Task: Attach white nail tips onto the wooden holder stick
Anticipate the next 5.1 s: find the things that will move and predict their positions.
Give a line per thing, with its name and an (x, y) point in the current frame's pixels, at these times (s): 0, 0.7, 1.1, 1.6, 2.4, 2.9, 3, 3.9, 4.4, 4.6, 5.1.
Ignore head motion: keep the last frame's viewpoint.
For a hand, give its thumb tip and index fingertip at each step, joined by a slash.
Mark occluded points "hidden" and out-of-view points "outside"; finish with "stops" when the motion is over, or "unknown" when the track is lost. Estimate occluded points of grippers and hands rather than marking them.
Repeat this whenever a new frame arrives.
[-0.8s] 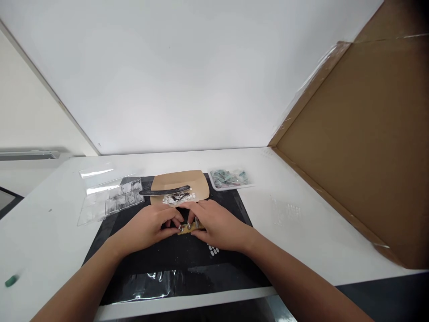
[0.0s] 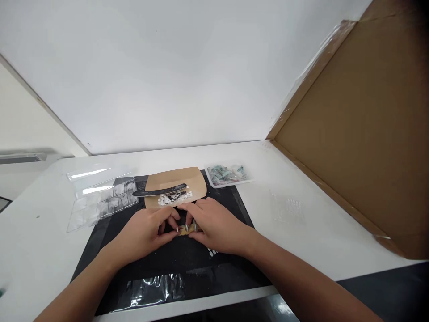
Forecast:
small translucent nail tip: hidden hidden hidden hidden hidden hidden hidden hidden hidden (130, 190) (122, 179)
left hand: (174, 232)/(178, 223) (177, 231)/(178, 225) (173, 229)/(176, 223) (137, 187)/(137, 190) (123, 189)/(128, 181) (127, 190)/(132, 187) (129, 190)/(132, 187) (132, 191)/(134, 189) (131, 191)/(131, 190) (131, 191)/(130, 189) (124, 182)/(124, 179)
right hand: (190, 233)/(178, 213) (191, 233)/(179, 211) (192, 234)/(178, 210) (188, 244)/(177, 209) (209, 179)/(210, 165) (214, 176)/(216, 163) stops

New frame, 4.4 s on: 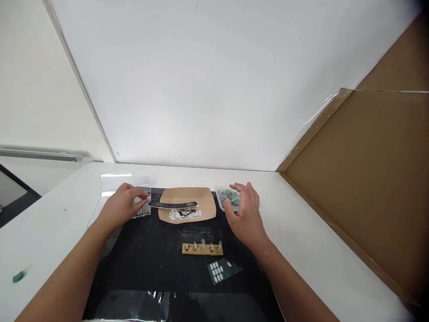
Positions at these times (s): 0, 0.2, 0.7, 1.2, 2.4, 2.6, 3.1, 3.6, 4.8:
small translucent nail tip: hidden (148, 198) (144, 188) (146, 183) (189, 222) (192, 224) (190, 226) (207, 208) (201, 215)
left hand: (149, 199)/(148, 199) (149, 200)/(147, 197) (145, 190)/(144, 187) (146, 184)/(145, 182) (188, 222)/(187, 224) (191, 225)/(187, 228) (191, 224)/(185, 228) (178, 217)/(179, 215) (170, 211)/(174, 206)
right hand: (229, 199)/(230, 187) (229, 199)/(231, 187) (230, 199)/(231, 187) (225, 197)/(224, 194) (190, 234)/(191, 217) (191, 229)/(191, 222) (193, 230)/(190, 225) (210, 208)/(207, 208) (204, 215)/(206, 220)

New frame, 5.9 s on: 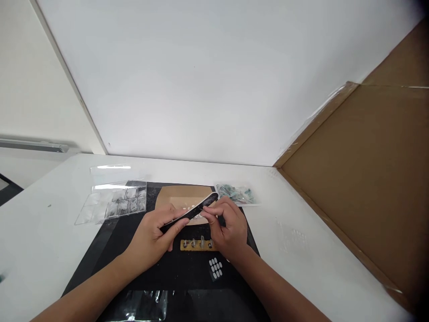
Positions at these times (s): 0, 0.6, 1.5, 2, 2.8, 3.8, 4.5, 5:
small translucent nail tip: (201, 210) (202, 204) (202, 204) (197, 208) (202, 201) stops
left hand: (185, 220)/(193, 211) (185, 219)/(188, 214) (187, 222)/(188, 216) (183, 220)/(187, 213) (182, 219)/(186, 209) (185, 216)/(186, 230) (186, 217)/(194, 218) (186, 217)/(194, 219)

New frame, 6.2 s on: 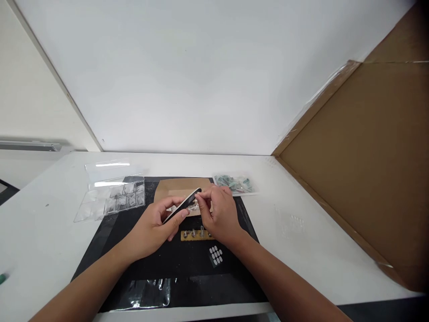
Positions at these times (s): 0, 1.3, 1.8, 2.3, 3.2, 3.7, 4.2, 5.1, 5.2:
small translucent nail tip: (196, 194) (188, 202) (186, 202) (184, 203) (193, 192) (193, 193) (191, 193) (189, 200) (195, 190)
left hand: (187, 211)/(190, 202) (182, 208)/(189, 214) (181, 208)/(188, 215) (180, 207)/(187, 216) (181, 207)/(190, 213) (182, 208)/(189, 217) (183, 208)/(189, 218) (180, 214)/(191, 212) (180, 214)/(192, 211)
right hand: (198, 196)/(201, 201) (191, 198)/(195, 205) (192, 196)/(194, 204) (189, 197)/(194, 205) (194, 196)/(197, 205) (193, 197)/(197, 207) (192, 197)/(196, 206) (196, 194)/(201, 208) (197, 193)/(201, 206)

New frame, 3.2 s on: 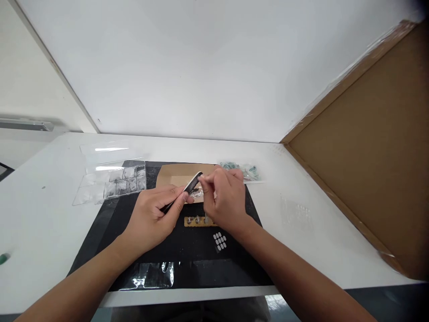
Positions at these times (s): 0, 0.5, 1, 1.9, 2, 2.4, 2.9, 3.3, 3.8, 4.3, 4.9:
black curved nail file: (182, 194) (183, 194) (184, 194) (183, 196) (186, 196) (185, 193) (185, 193) (185, 192) (169, 181) (170, 180) (168, 183)
small translucent nail tip: (199, 178) (199, 179) (197, 179) (194, 187) (201, 176) (195, 184) (196, 180) (196, 180) (196, 188) (196, 195) (197, 196)
left hand: (186, 194)/(195, 201) (186, 195)/(194, 204) (188, 195)/(194, 205) (185, 201)/(197, 199) (185, 201)/(198, 198) (184, 199)/(196, 195) (184, 199)/(197, 195) (184, 199)/(196, 193) (172, 184)/(176, 173) (171, 184)/(180, 171) (189, 198)/(202, 195)
right hand: (199, 182)/(203, 192) (198, 183)/(202, 194) (197, 183)/(202, 193) (202, 181)/(207, 196) (203, 179)/(208, 193) (200, 183)/(203, 195) (198, 182)/(202, 194) (198, 182)/(202, 193) (198, 187)/(203, 192) (201, 192)/(209, 200) (203, 198)/(211, 210)

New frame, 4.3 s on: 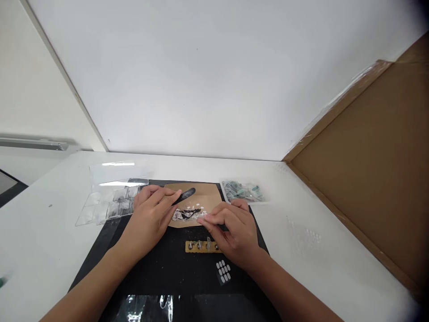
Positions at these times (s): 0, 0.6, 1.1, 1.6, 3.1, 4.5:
small translucent nail tip: (198, 219) (199, 220) (200, 234) (197, 235) hidden hidden
left hand: (174, 204)/(183, 192) (191, 222)/(204, 219) (196, 229)/(200, 216) (195, 231)/(192, 209) (180, 210)/(170, 194) (191, 228)/(181, 200)
right hand: (203, 215)/(211, 224) (205, 223)/(213, 236) (197, 231)/(212, 237) (189, 243)/(203, 223) (214, 201)/(216, 203) (193, 240)/(196, 210)

